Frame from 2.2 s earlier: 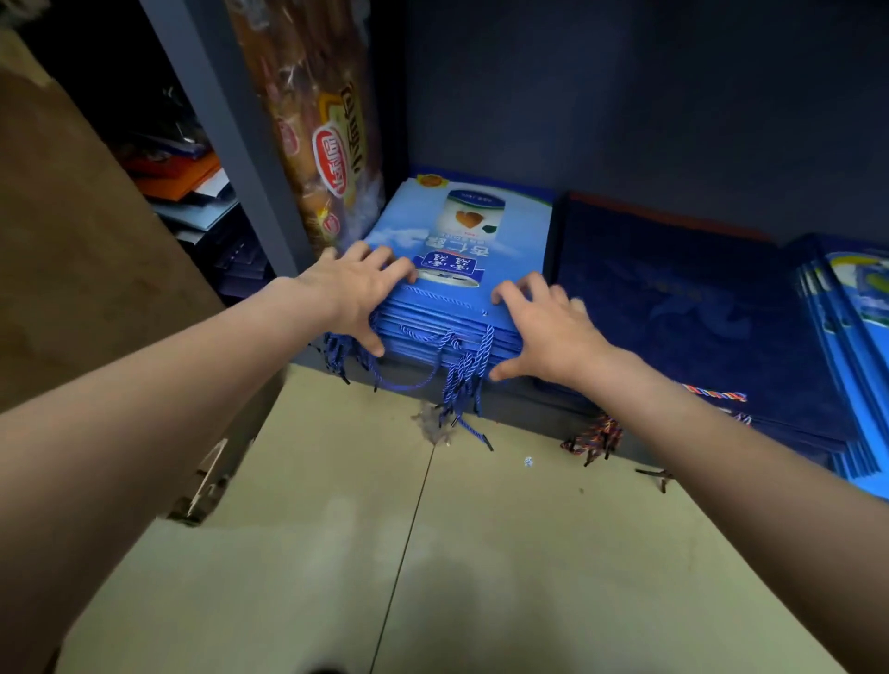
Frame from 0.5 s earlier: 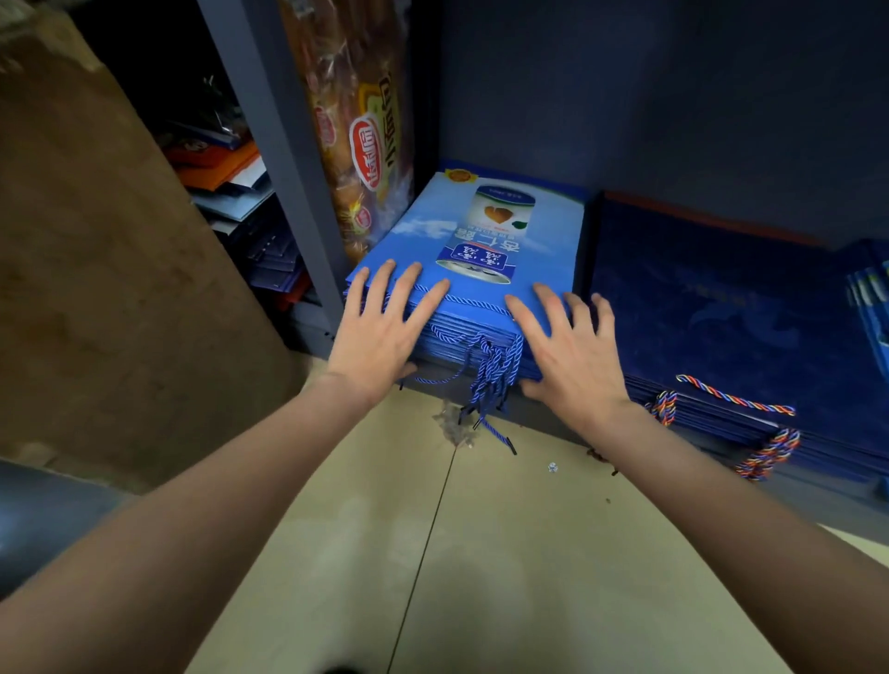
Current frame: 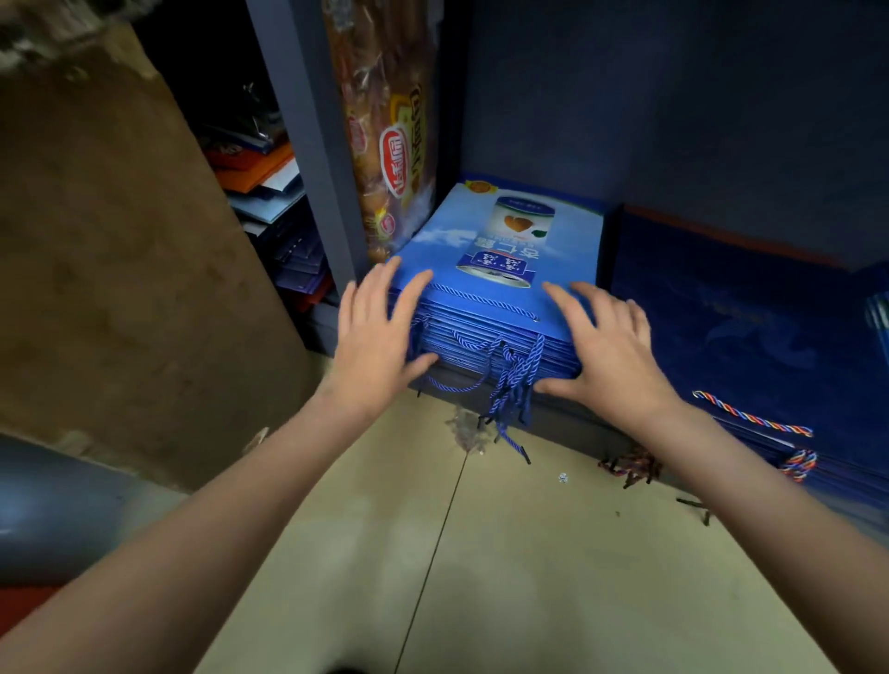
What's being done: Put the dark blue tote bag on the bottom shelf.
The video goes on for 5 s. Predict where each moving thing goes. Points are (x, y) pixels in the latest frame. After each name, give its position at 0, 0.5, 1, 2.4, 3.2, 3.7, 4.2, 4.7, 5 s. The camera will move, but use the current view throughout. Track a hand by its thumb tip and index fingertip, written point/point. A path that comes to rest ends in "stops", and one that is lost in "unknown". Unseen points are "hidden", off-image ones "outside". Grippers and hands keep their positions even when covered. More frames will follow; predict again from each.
stack of light blue almond-drink gift bags: (503, 264) (499, 265) (498, 267) (505, 256) (501, 255) (504, 257) (507, 249) (519, 201) (510, 196)
left hand: (430, 357)/(419, 271) (443, 363)/(384, 316) (424, 337)/(391, 321) (446, 295)/(453, 245) (454, 308)/(454, 254) (459, 302)/(464, 244) (450, 277)/(443, 234) (470, 203)/(460, 158) (470, 217)/(456, 156)
right hand: (535, 383)/(549, 279) (544, 374)/(554, 302) (533, 395)/(557, 293) (498, 322)/(518, 268) (498, 307)/(520, 263) (506, 337)/(521, 272) (518, 333)/(522, 244) (539, 258)/(546, 262) (540, 253)/(557, 179)

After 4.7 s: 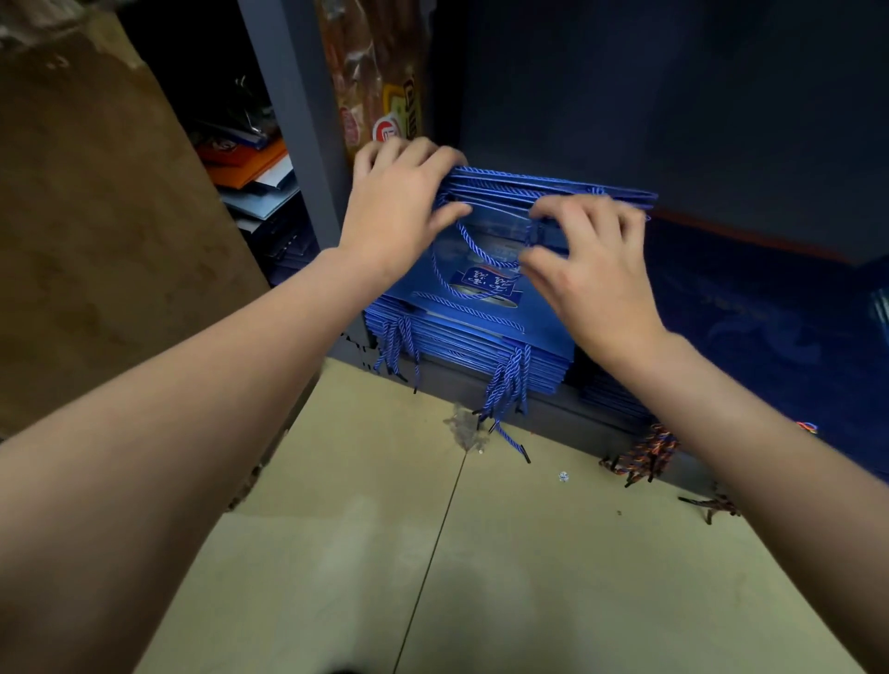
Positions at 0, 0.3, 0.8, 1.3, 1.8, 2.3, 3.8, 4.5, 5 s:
stack of light blue almond-drink gift bags: (517, 195) (507, 189) (498, 231) (497, 246) (503, 256) (502, 258) (502, 256) (502, 251) (501, 245)
left hand: (467, 196)/(457, 151) (467, 212)/(453, 149) (426, 283)/(434, 206) (443, 282)/(437, 220) (432, 304)/(424, 249) (430, 297)/(419, 257) (484, 302)/(468, 270) (479, 290)/(462, 265) (479, 279)/(459, 258)
right hand: (538, 253)/(545, 257) (539, 247)/(555, 171) (554, 279)/(528, 221) (505, 342)/(520, 268) (486, 347)/(495, 288) (502, 319)/(504, 284) (525, 359)/(534, 371) (510, 449)/(538, 453) (470, 332)/(489, 304)

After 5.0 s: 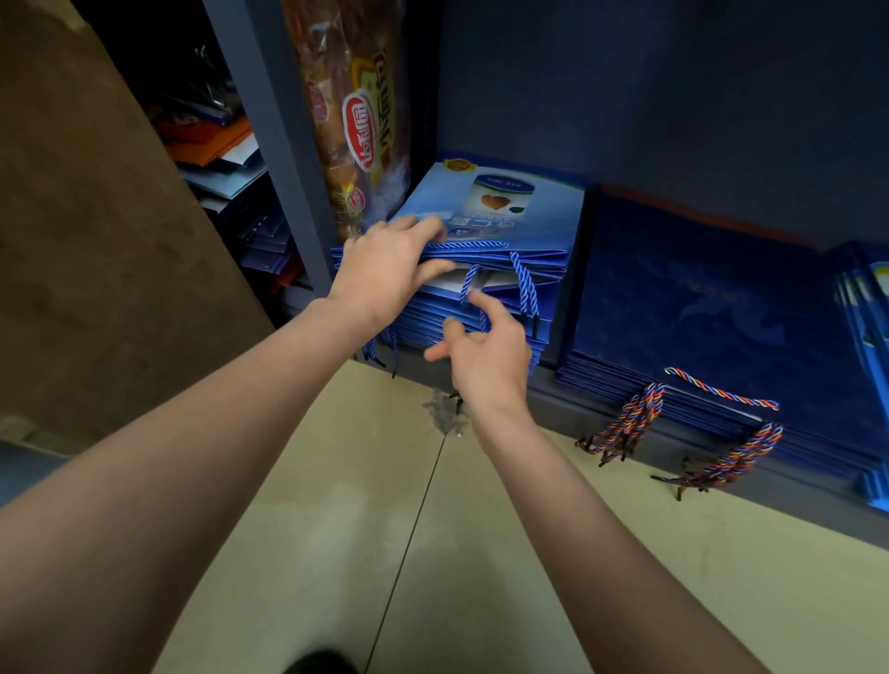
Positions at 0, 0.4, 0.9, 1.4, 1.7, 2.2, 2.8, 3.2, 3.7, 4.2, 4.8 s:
stack of light blue almond-drink gift bags: (476, 227) (476, 239) (481, 232) (478, 200) (478, 201) (479, 197) (473, 241) stops
left hand: (454, 261)/(434, 240) (454, 279)/(439, 252) (444, 275)/(437, 238) (422, 211)/(415, 191) (422, 203)/(416, 184) (429, 201)/(420, 178) (382, 296)/(378, 257) (467, 298)/(465, 268) (472, 299)/(470, 272) (430, 302)/(444, 271) (480, 334)/(471, 332)
right hand: (445, 314)/(465, 286) (476, 335)/(478, 338) (521, 291)/(509, 299) (472, 251)/(467, 247) (489, 304)/(466, 253) (480, 293)/(460, 265) (516, 337)/(521, 287) (502, 344)/(532, 351) (478, 381)/(497, 384) (475, 328)/(503, 274) (510, 353)/(528, 338)

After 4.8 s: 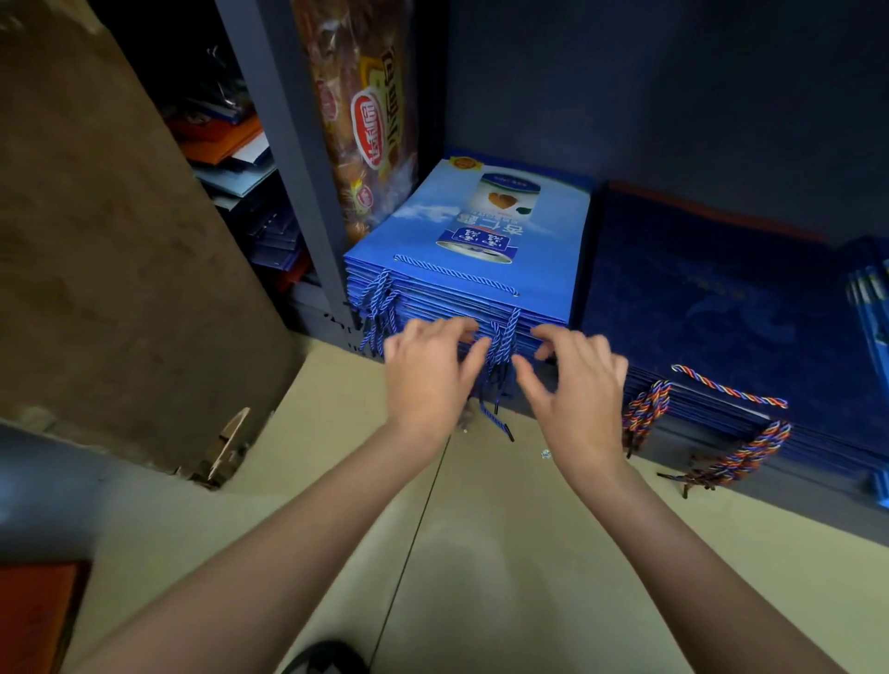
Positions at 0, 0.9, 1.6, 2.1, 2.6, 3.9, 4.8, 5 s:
left hand: (486, 330)/(477, 329) (392, 300)/(370, 313) (355, 303)/(330, 268) (379, 315)/(376, 257) (383, 273)/(382, 232) (364, 268)/(372, 235) (375, 317)/(373, 251) (393, 356)/(400, 282)
right hand: (516, 349)/(534, 335) (431, 321)/(428, 289) (518, 318)/(532, 270) (520, 325)/(515, 268) (527, 351)/(518, 257) (531, 319)/(517, 283) (547, 350)/(550, 288) (560, 350)/(556, 305)

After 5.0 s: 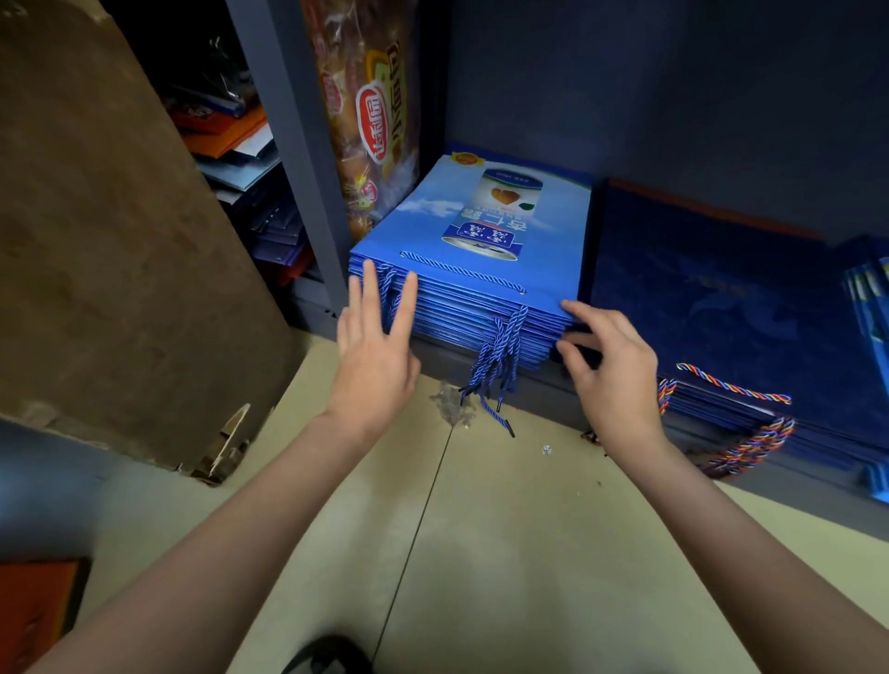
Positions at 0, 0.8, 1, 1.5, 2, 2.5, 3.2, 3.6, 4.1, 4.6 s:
left hand: (396, 352)/(404, 278) (452, 389)/(425, 311) (452, 387)/(424, 310) (373, 342)/(347, 284) (409, 329)/(366, 271) (402, 297)/(388, 312) (374, 343)/(350, 317) (492, 356)/(501, 314) (661, 367)/(666, 333) (615, 372)/(632, 333)
right hand: (563, 347)/(560, 302) (531, 362)/(557, 263) (532, 360)/(570, 263) (518, 343)/(531, 258) (527, 330)/(525, 278) (462, 320)/(435, 261) (557, 295)/(542, 253) (573, 351)/(557, 323) (803, 444)/(806, 387) (827, 457)/(826, 403)

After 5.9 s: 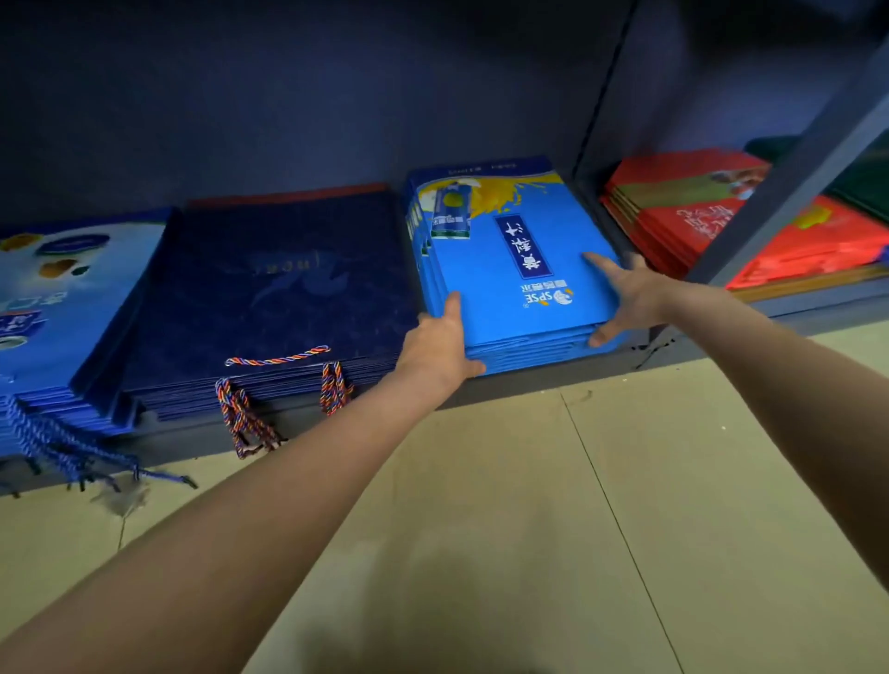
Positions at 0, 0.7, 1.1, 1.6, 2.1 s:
left hand: (483, 365)/(456, 290) (460, 363)/(450, 294) (455, 363)/(451, 283) (444, 361)/(453, 277) (439, 362)/(449, 277)
right hand: (590, 348)/(581, 248) (602, 346)/(566, 260) (609, 341)/(573, 268) (618, 347)/(573, 262) (615, 346)/(573, 262)

